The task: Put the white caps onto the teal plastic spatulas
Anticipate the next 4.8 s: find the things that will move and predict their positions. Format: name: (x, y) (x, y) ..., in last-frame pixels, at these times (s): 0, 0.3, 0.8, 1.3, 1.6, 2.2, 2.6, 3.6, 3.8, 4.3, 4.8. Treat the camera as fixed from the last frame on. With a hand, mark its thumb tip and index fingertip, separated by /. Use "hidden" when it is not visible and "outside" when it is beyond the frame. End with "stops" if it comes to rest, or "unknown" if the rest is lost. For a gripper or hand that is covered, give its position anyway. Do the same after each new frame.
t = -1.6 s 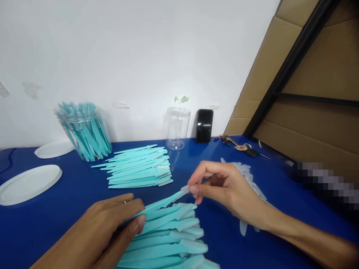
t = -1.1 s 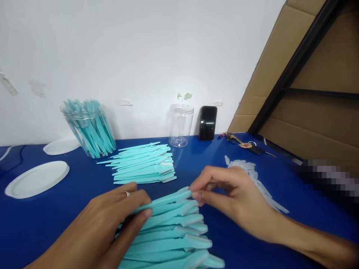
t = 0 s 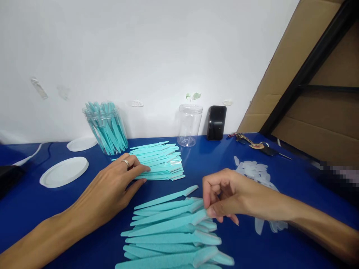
teal plastic spatula: hidden hidden hidden hidden (156, 177) (165, 181) (168, 183) (169, 186) (168, 192) (168, 193) (172, 197)
translucent white cap: hidden hidden (233, 158) (224, 157) (217, 153) (200, 179) (201, 182) (195, 186) (193, 191) (192, 192) (202, 188)
left hand: (143, 176)/(149, 172) (143, 175)/(148, 170) (144, 175)/(146, 173) (143, 176)/(144, 177) (143, 175)/(141, 180) (142, 182)/(148, 186) (145, 185)/(152, 187) (145, 190)/(155, 192) (142, 194)/(155, 199) (141, 192)/(156, 198) (136, 173)/(143, 176)
right hand: (204, 226)/(210, 214) (209, 176)/(216, 176) (231, 160)/(241, 163) (227, 160)/(229, 163) (223, 157)/(224, 160) (201, 180)/(205, 180) (201, 185)/(204, 183) (199, 188)/(202, 185) (197, 195)/(200, 192) (195, 196)/(200, 192) (205, 187)/(208, 188)

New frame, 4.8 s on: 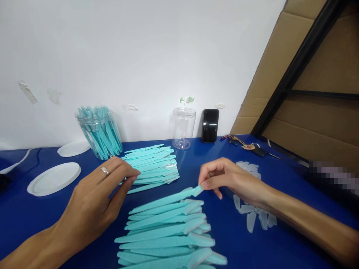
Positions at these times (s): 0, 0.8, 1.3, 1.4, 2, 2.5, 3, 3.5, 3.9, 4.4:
teal plastic spatula: (167, 200) (165, 220) stops
translucent white cap: (197, 191) (195, 211) stops
teal plastic spatula: (153, 185) (153, 185) (153, 185) (153, 185) (153, 185) (154, 185) (163, 187) (162, 187) (163, 189) (164, 189)
translucent white cap: hidden hidden hidden hidden hidden (226, 160) (198, 177) (196, 184) (193, 188) (193, 190)
left hand: (131, 177)/(138, 181) (140, 182)/(148, 178) (139, 177)/(142, 169) (138, 175)/(141, 168) (135, 172)/(133, 174) (137, 175)/(135, 179) (148, 187)/(145, 196) stops
right hand: (199, 189)/(202, 190) (191, 208)/(201, 209) (222, 145)/(223, 151) (222, 144)/(223, 150) (229, 162)/(235, 165) (223, 156)/(227, 160) (195, 181)/(197, 177) (192, 193)/(194, 181) (191, 197)/(194, 184) (191, 199)/(195, 186)

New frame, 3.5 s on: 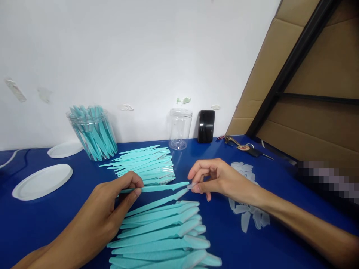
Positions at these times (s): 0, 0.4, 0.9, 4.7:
left hand: (143, 188)/(139, 198) (143, 191)/(141, 199) (142, 189)/(140, 197) (144, 186)/(149, 180)
right hand: (188, 194)/(190, 182) (186, 198)/(189, 185) (186, 200)/(190, 187) (215, 181)/(217, 161)

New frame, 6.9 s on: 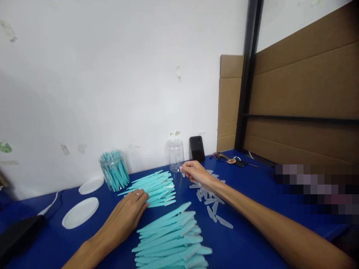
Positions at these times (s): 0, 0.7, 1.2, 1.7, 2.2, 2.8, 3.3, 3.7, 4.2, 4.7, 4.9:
teal plastic spatula: hidden (154, 190) (156, 192) (157, 193) (157, 193) (156, 195) (154, 201) (166, 191) (163, 222) (165, 219) (165, 219)
translucent white cap: (182, 172) (175, 181) (178, 177) (172, 183) (172, 184) (169, 189) (167, 194) (182, 183) (182, 208) (185, 207) (185, 207)
left hand: (149, 206)/(146, 207) (148, 201)/(143, 198) (151, 205)/(146, 205) (153, 206)/(145, 211) (151, 205)/(144, 210) (152, 204)/(144, 210) (154, 208)/(147, 214) (150, 203)/(142, 207) (147, 208)/(144, 204) stops
right hand: (175, 170)/(176, 168) (172, 178)/(179, 179) (172, 177)/(180, 179) (170, 186)/(175, 184) (170, 183)/(176, 184) (169, 183)/(173, 187) (159, 195)/(169, 197) (181, 183)/(187, 182) (175, 207)/(186, 202) (187, 180)/(192, 182) (200, 167)/(200, 162)

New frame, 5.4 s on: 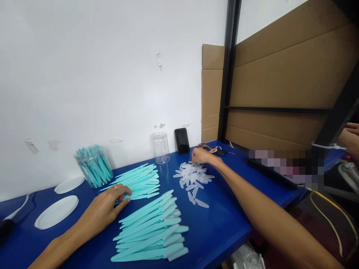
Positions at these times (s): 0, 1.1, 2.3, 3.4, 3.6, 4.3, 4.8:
teal plastic spatula: hidden (141, 192) (141, 185) (141, 188) (143, 179) (150, 219) (157, 215)
translucent white cap: hidden (158, 181) (152, 177) (149, 184) (155, 173) (168, 207) (170, 206)
left hand: (130, 197)/(129, 197) (132, 200)/(128, 199) (136, 191)/(125, 205) (135, 195)/(130, 205) (131, 189)/(124, 197) (135, 197)/(131, 193) (136, 206)/(134, 200)

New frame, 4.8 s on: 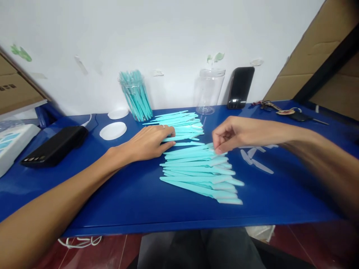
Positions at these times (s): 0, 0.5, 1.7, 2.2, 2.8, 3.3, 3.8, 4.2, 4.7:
teal plastic spatula: hidden hidden (177, 141) (177, 140) (180, 129) (183, 123) (185, 126) (185, 127) (186, 131)
translucent white cap: hidden hidden (233, 119) (218, 109) (212, 113) (212, 115) (208, 118) (207, 120) (202, 127)
left hand: (174, 144)/(172, 139) (172, 144)/(169, 141) (173, 141)/(167, 143) (174, 144)/(170, 143) (175, 135)/(167, 138) (177, 125)/(170, 135) (177, 128)/(169, 142) (176, 129)/(172, 141) (177, 134)/(170, 145)
right hand: (213, 155)/(225, 157) (218, 128)/(228, 131) (229, 119)/(232, 119) (216, 114)/(220, 116) (209, 115)/(217, 119) (208, 109)/(214, 118) (202, 114)/(214, 120) (203, 115)/(214, 120) (195, 129)/(206, 131)

